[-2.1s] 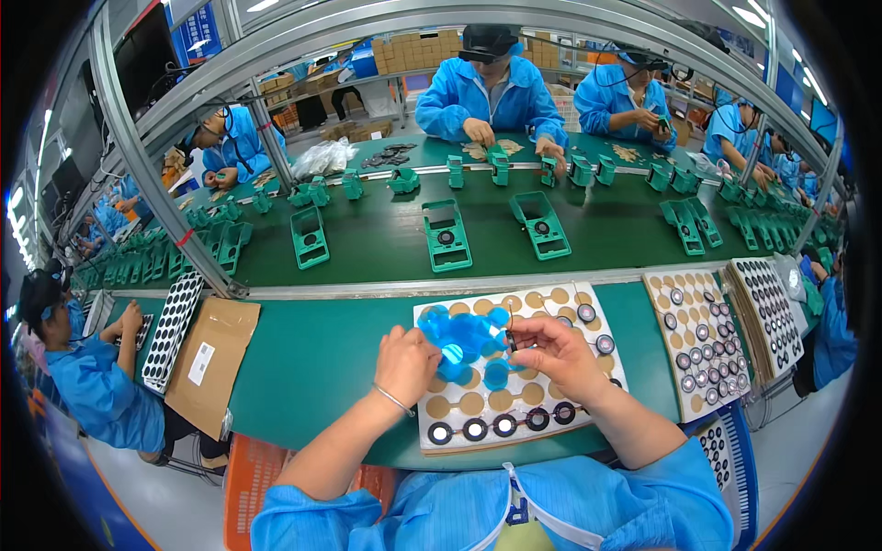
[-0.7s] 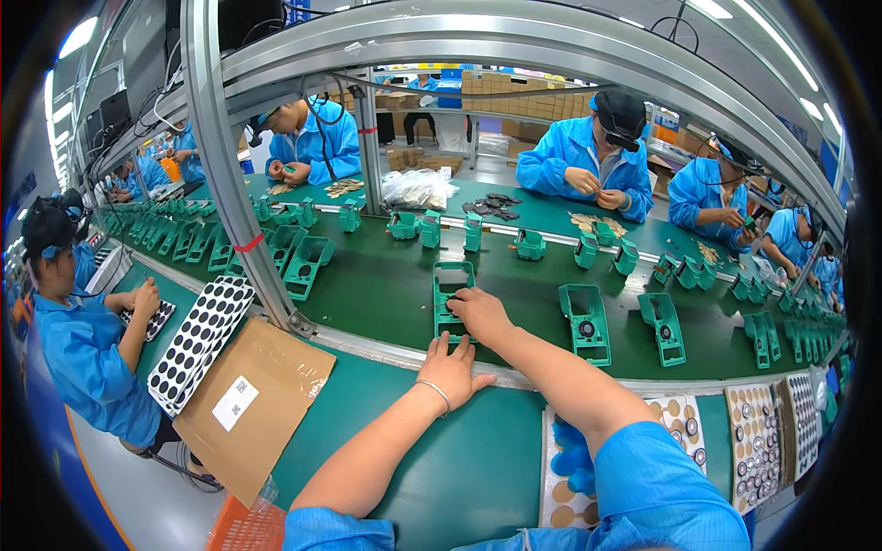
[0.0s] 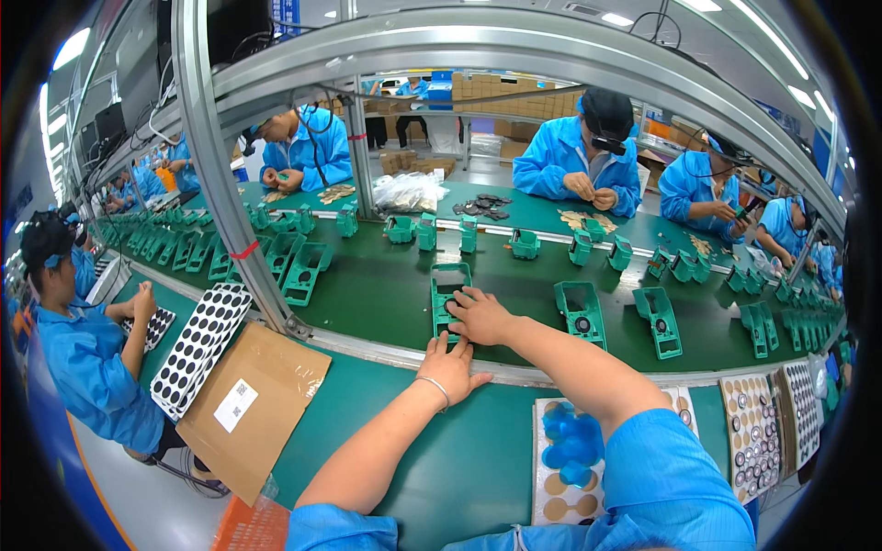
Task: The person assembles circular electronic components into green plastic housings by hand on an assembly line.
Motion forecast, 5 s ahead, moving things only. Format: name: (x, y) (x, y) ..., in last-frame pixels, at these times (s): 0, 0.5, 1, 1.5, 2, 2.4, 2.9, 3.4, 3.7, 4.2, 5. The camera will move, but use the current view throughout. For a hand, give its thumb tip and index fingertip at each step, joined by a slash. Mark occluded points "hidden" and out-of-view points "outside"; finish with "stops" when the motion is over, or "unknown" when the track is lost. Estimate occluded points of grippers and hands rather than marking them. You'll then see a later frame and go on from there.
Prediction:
round black speaker with wires: (456, 309) (480, 312) (509, 315) stops
round silver-faced speaker: (696, 447) (696, 447) (696, 447) (683, 443) (705, 433) (736, 414) (728, 416) (746, 416) stops
round silver-faced speaker: (669, 430) (669, 430) (669, 430) (669, 430) (669, 430) (656, 427) (653, 428) (659, 425) (733, 390) (730, 399) (733, 405)
left hand: (490, 375)/(468, 341) (484, 338)/(460, 318) (564, 412)/(558, 403) (601, 531)/(610, 521) (644, 446)/(654, 431) (649, 431)/(657, 391) (647, 437)/(652, 398) (645, 432)/(659, 394) (716, 399)/(734, 367) (714, 406)/(732, 377) (720, 377)/(723, 365)
right hand: (458, 321)/(456, 307) (639, 341)/(629, 332) (660, 505)/(661, 498) (691, 445)/(695, 430) (706, 444)/(710, 427) (734, 419)/(742, 407) (725, 426)/(734, 410) (745, 426)/(753, 411) (718, 461)/(727, 455) (706, 468)/(717, 459) (700, 468)/(707, 461)

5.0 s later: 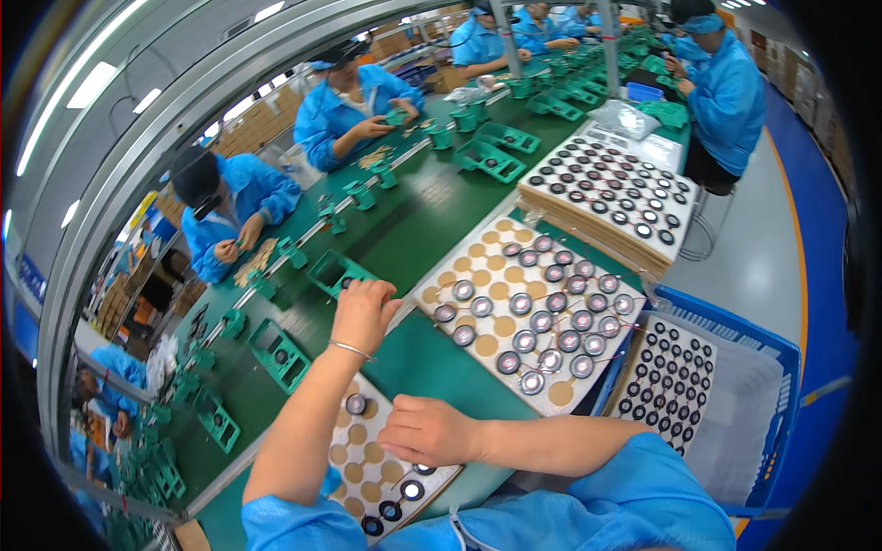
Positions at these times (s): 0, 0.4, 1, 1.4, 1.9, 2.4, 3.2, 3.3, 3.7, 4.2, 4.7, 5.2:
round silver-faced speaker: (357, 404) (358, 401) (356, 370) (373, 335) (428, 292) stops
left hand: (397, 306)/(391, 293) (364, 411)/(363, 388) (364, 380)/(360, 359) (383, 340)/(378, 319) (439, 287)/(421, 286) (409, 273)/(406, 273) (268, 448)/(256, 424) (295, 500)/(286, 483) (393, 517)/(383, 501) (442, 445)/(436, 437) (447, 445)/(440, 435) (444, 438)/(440, 428)
right hand: (393, 451)/(390, 444) (440, 355)/(440, 345) (464, 344)/(469, 320) (467, 343)/(463, 321) (418, 416)/(413, 410) (413, 417)/(411, 413) (399, 436)/(387, 430) (387, 455)/(375, 449) (355, 466)/(357, 460) (381, 427)/(383, 423) (378, 410)/(383, 410) (408, 418)/(412, 416)

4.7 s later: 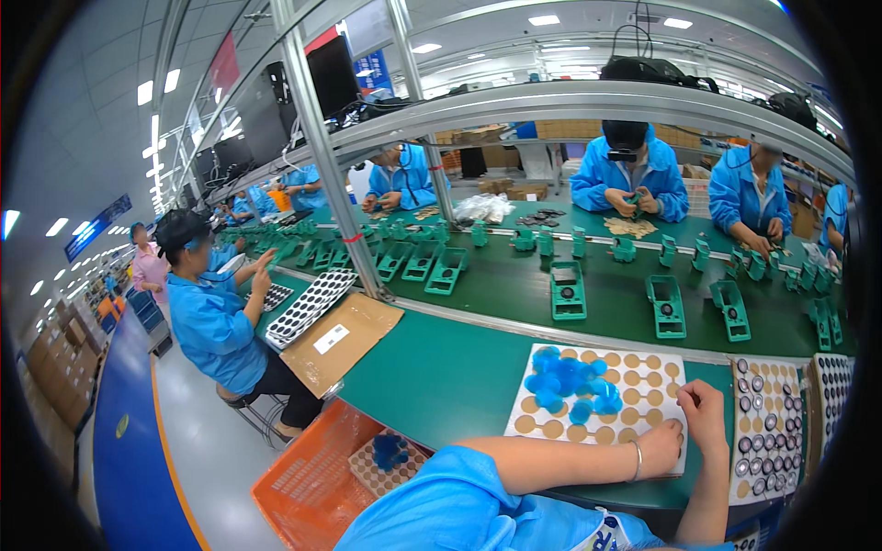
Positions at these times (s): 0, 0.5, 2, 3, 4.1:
left hand: (663, 460)/(664, 451) (665, 454)/(666, 447) (634, 397)/(635, 400) (629, 389)/(632, 393) (629, 412)/(640, 404)
right hand: (682, 396)/(684, 399) (679, 419)/(679, 421) (636, 413)/(644, 389) (650, 406)/(648, 390) (648, 407)/(641, 411)

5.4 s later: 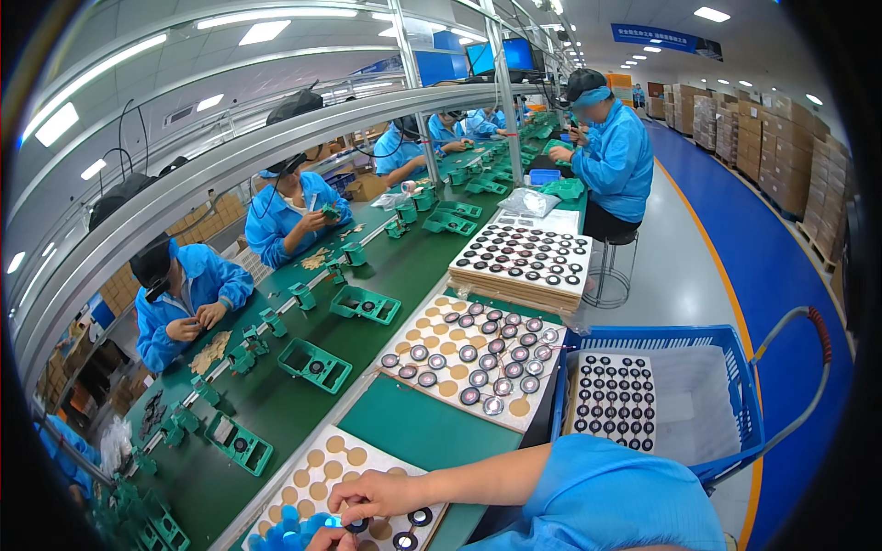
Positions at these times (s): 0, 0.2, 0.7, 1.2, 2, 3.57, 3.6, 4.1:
round black speaker with wires: (356, 521) (348, 521) (347, 453) (338, 458) (292, 448) (213, 491) stops
green plastic housing: (167, 525) (167, 525) (167, 525) (167, 525) (167, 525) (208, 485) stops
left hand: (350, 535)/(351, 531) (340, 534)/(341, 533) (336, 527)/(340, 529) (316, 528)/(316, 531) (283, 538)/(277, 535) (249, 523)/(241, 508) stops
right hand: (344, 519)/(341, 514) (351, 525)/(332, 515) (355, 471)/(335, 455) (341, 462)/(328, 448) (295, 434)/(288, 448) (214, 495)/(210, 492) stops

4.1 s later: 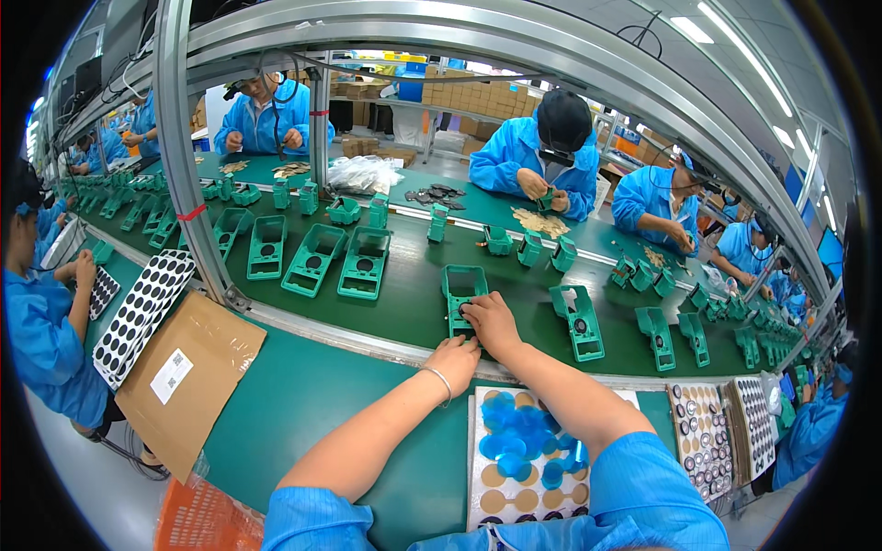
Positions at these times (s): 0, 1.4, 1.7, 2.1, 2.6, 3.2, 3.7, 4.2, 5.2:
round black speaker with wires: (464, 311) (475, 312) hidden hidden hidden hidden (632, 354) stops
round black speaker with wires: (586, 499) (586, 499) (586, 499) (586, 499) (586, 499) (586, 499) (586, 499) (586, 499) (585, 445)
green plastic housing: (466, 303) (476, 309) (484, 319) (472, 300) (465, 288) (598, 340) stops
left hand: (465, 366)/(474, 349) (469, 366)/(481, 354) (474, 365)/(487, 352) (483, 313)/(483, 288) (464, 328)/(462, 292) (565, 402)/(575, 370) (574, 472)/(575, 461) (612, 507)/(615, 500) (614, 449)/(617, 443)
right hand: (467, 316)/(465, 308) (483, 325)/(471, 312) (488, 322)/(486, 315) (643, 404)/(646, 387) (641, 412)/(643, 400) (634, 403)/(630, 394) (626, 424)/(620, 421) (630, 419)/(625, 417) (618, 467)/(607, 444)

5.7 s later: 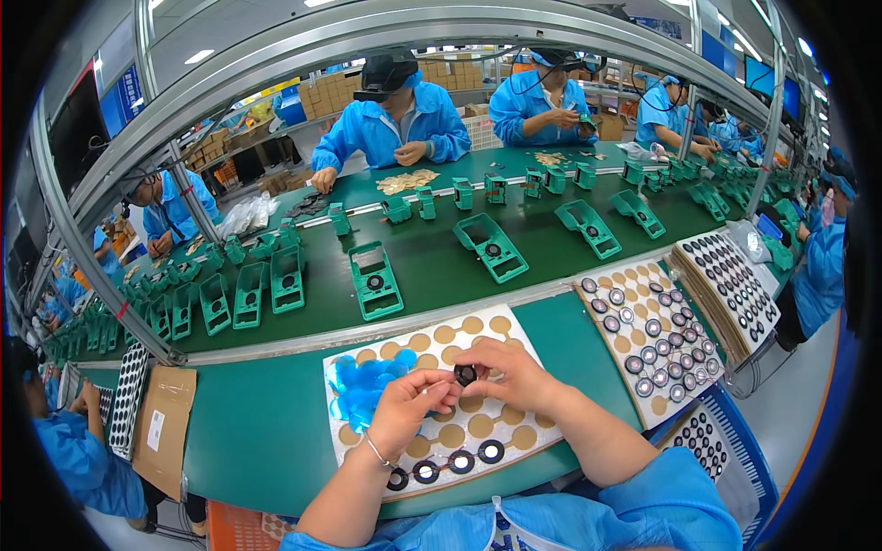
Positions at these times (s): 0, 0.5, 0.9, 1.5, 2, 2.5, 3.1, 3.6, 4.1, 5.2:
round black speaker with wires: (466, 373) (462, 379) (462, 378) (458, 385) (485, 334) (469, 348) (306, 284) (305, 277) (311, 278) hidden
round blue protective film: hidden hidden hidden (451, 393) (451, 379) (435, 382) hidden hidden hidden hidden
left hand: (444, 383)/(454, 379) (445, 386)/(450, 384) (446, 386)/(451, 388) (442, 389)/(447, 389) (435, 387)/(435, 391) (427, 382)/(419, 377) (304, 388)/(301, 386) (324, 410)/(320, 407) (326, 411)/(322, 410) (334, 411)/(331, 410)
right hand: (468, 393)/(455, 359) (468, 398)/(453, 368) (467, 397)/(454, 365) (466, 403)/(447, 370) (500, 332)/(481, 317) (492, 340)/(469, 328) (325, 287)/(328, 275) (323, 278)/(321, 273) (328, 279)/(326, 275) (334, 292)/(332, 271)

